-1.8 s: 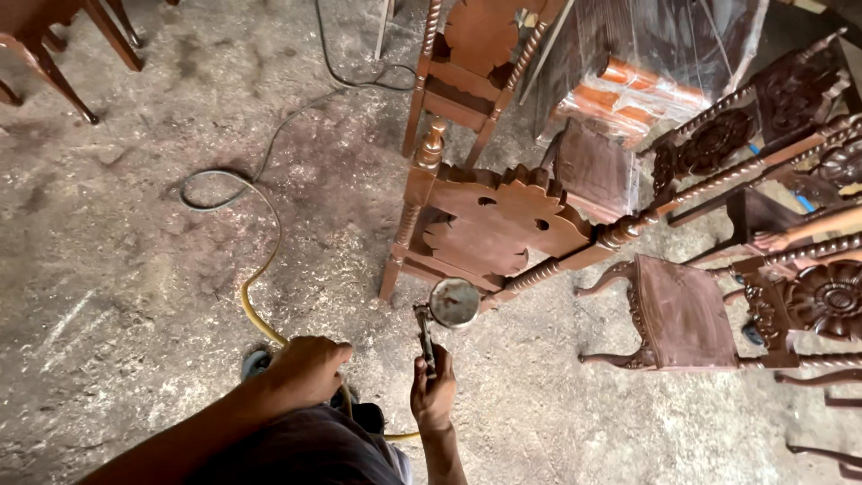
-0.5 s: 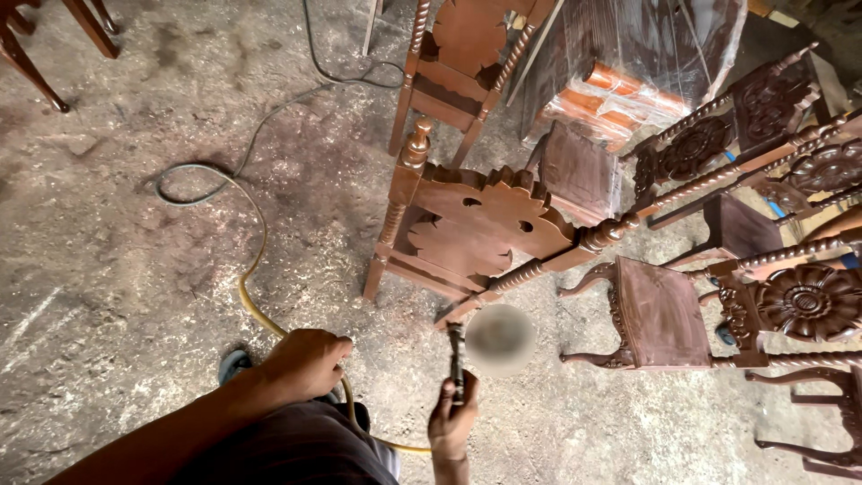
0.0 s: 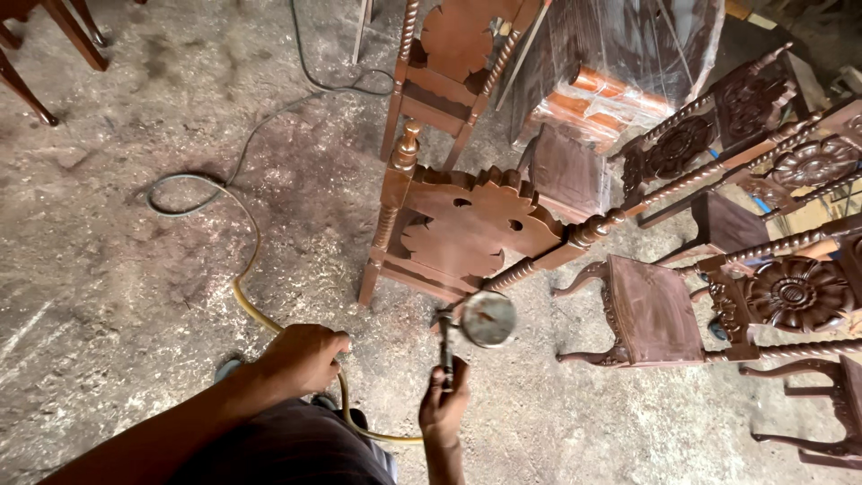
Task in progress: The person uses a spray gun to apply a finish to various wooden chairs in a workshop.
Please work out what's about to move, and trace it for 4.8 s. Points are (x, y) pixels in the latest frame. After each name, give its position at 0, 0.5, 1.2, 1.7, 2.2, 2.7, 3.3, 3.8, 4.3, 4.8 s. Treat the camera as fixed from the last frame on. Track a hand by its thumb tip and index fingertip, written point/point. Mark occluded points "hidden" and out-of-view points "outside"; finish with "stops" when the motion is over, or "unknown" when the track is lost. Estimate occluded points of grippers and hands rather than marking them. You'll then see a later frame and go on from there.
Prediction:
metal spray gun with paint cup: (470, 329) (520, 349) (449, 320) (578, 364) (458, 316) (557, 337) (574, 196) (641, 183) (709, 219) (717, 272)
long yellow air hose: (253, 313) (254, 312) (250, 313) (261, 312) (255, 314) (265, 295) (267, 293) (261, 296) (297, 297) (301, 293)
left hand: (332, 364)/(331, 360) (334, 367)/(336, 358) (331, 364)/(337, 356) (341, 368)/(343, 354) (334, 368)/(342, 350) (346, 356)/(349, 338) (376, 345)/(373, 330) (383, 350)/(378, 339) (412, 364)/(407, 349) (412, 367)/(410, 352)
right hand: (441, 374)/(444, 359) (480, 384)/(486, 369) (427, 367)/(433, 343) (521, 389)/(523, 377) (434, 369)/(440, 343) (501, 378)/(499, 363) (563, 264)/(549, 297) (631, 244)/(605, 295) (692, 255)/(649, 304) (696, 304)/(655, 330)

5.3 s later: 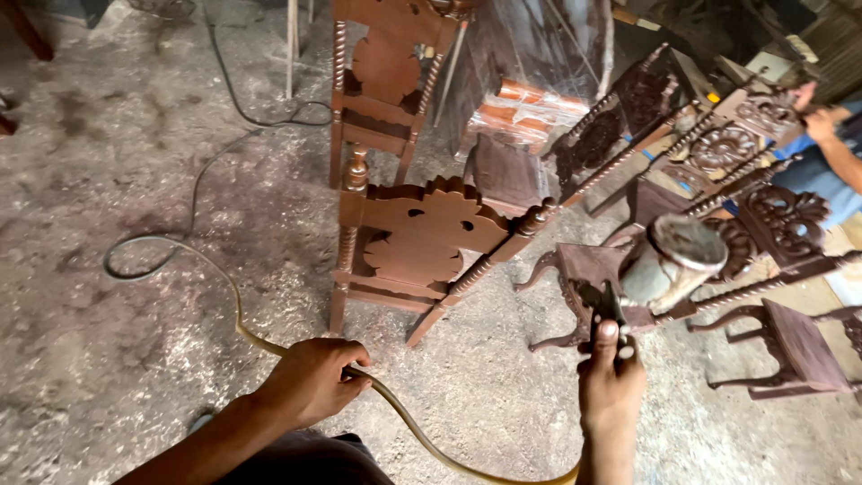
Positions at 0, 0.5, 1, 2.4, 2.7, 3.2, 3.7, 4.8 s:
metal spray gun with paint cup: (646, 280) (469, 322) (345, 282) (317, 249) (264, 302) (186, 363) (306, 470) (514, 356)
long yellow air hose: (250, 338) (205, 343) (127, 349) (198, 246) (191, 266) (165, 288) (191, 311) (291, 300)
left hand: (366, 384)/(364, 366) (292, 378)/(285, 363) (144, 347)/(143, 328) (170, 203)/(183, 196) (123, 235)/(138, 227) (70, 291)/(96, 280) (145, 368)/(166, 350) (378, 251)/(376, 243)
right hand: (602, 321)/(584, 336) (442, 381)/(433, 374) (295, 343)/(312, 339) (254, 264)/(280, 278) (180, 312)/(216, 332) (84, 375)/(160, 387) outside/(259, 484) (487, 402)/(485, 389)

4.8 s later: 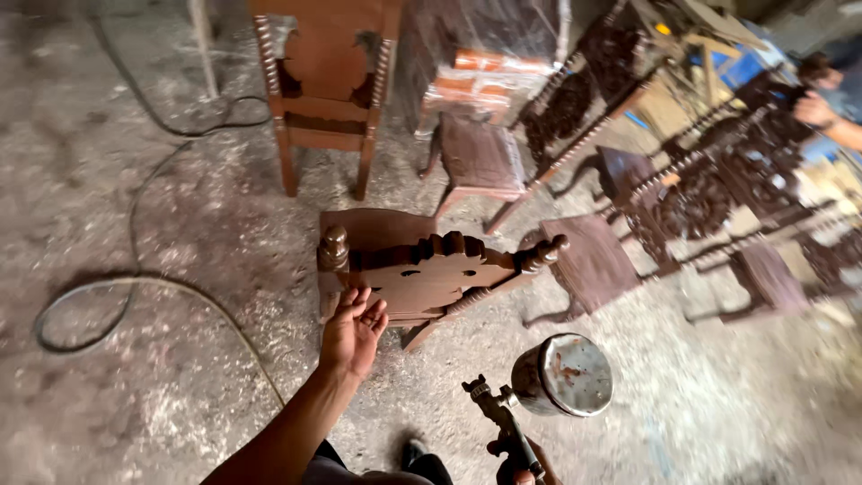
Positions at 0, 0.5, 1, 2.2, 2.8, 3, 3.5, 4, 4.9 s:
metal spray gun with paint cup: (537, 391) (539, 364) (563, 376) (613, 349) outside outside (123, 376) (133, 393) (203, 460)
long yellow air hose: (242, 337) (242, 337) (242, 337) (338, 451) outside outside outside outside (63, 345)
left hand: (366, 301)/(360, 287) (352, 304)/(349, 304) (368, 312)/(359, 307) outside outside outside outside outside outside
right hand: (523, 459)/(509, 427) (558, 419)/(524, 398) (568, 414)/(538, 405) (661, 430)/(547, 388) outside outside (101, 479)/(116, 452) outside/(100, 453) outside

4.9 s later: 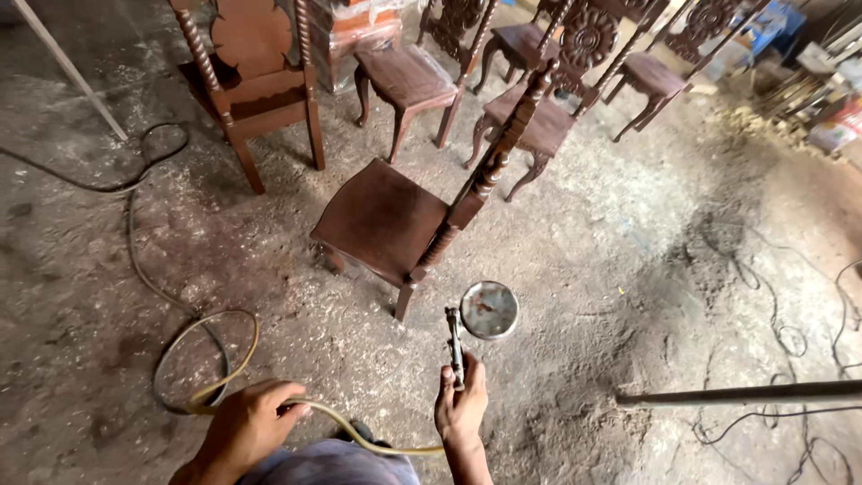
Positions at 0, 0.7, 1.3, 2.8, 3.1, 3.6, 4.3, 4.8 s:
metal spray gun with paint cup: (474, 322) (464, 324) (486, 337) (446, 323) (500, 328) (575, 251) (625, 91) (640, 63)
long yellow air hose: (220, 385) (235, 352) (221, 344) (235, 347) (238, 347) (258, 346) (414, 325) (421, 318)
left hand: (306, 411)/(303, 388) (312, 371)/(311, 351) (304, 357)/(305, 339) (315, 368)/(319, 362) (326, 357)/(328, 339) (354, 344)/(354, 326) (369, 318)/(363, 308) (363, 307)/(358, 299)
right hand: (448, 365)/(463, 354) (438, 365)/(456, 358) (442, 377)/(461, 363) (425, 358)/(438, 357) (469, 367)/(477, 356) (557, 309)/(541, 323) (610, 142)/(593, 189) (624, 103)/(594, 149)

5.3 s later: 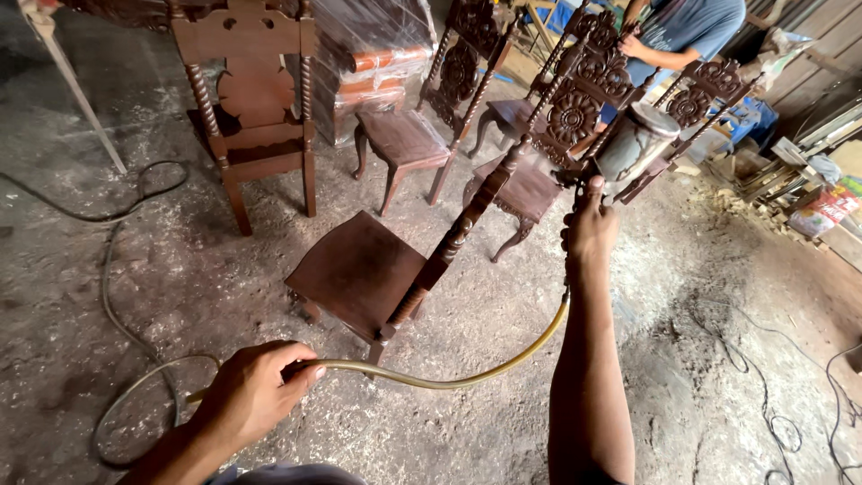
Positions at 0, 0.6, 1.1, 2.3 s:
metal spray gun with paint cup: (616, 159) (589, 184) (493, 373) (468, 427)
long yellow air hose: (384, 373) (375, 395) (208, 412) (183, 417)
left hand: (318, 374)/(316, 369) (316, 390)/(313, 386) (320, 434)/(318, 414) (269, 453)/(267, 435)
right hand: (598, 184)/(573, 215) (580, 215)/(556, 244) (472, 432)/(466, 422) (434, 474)/(433, 469)

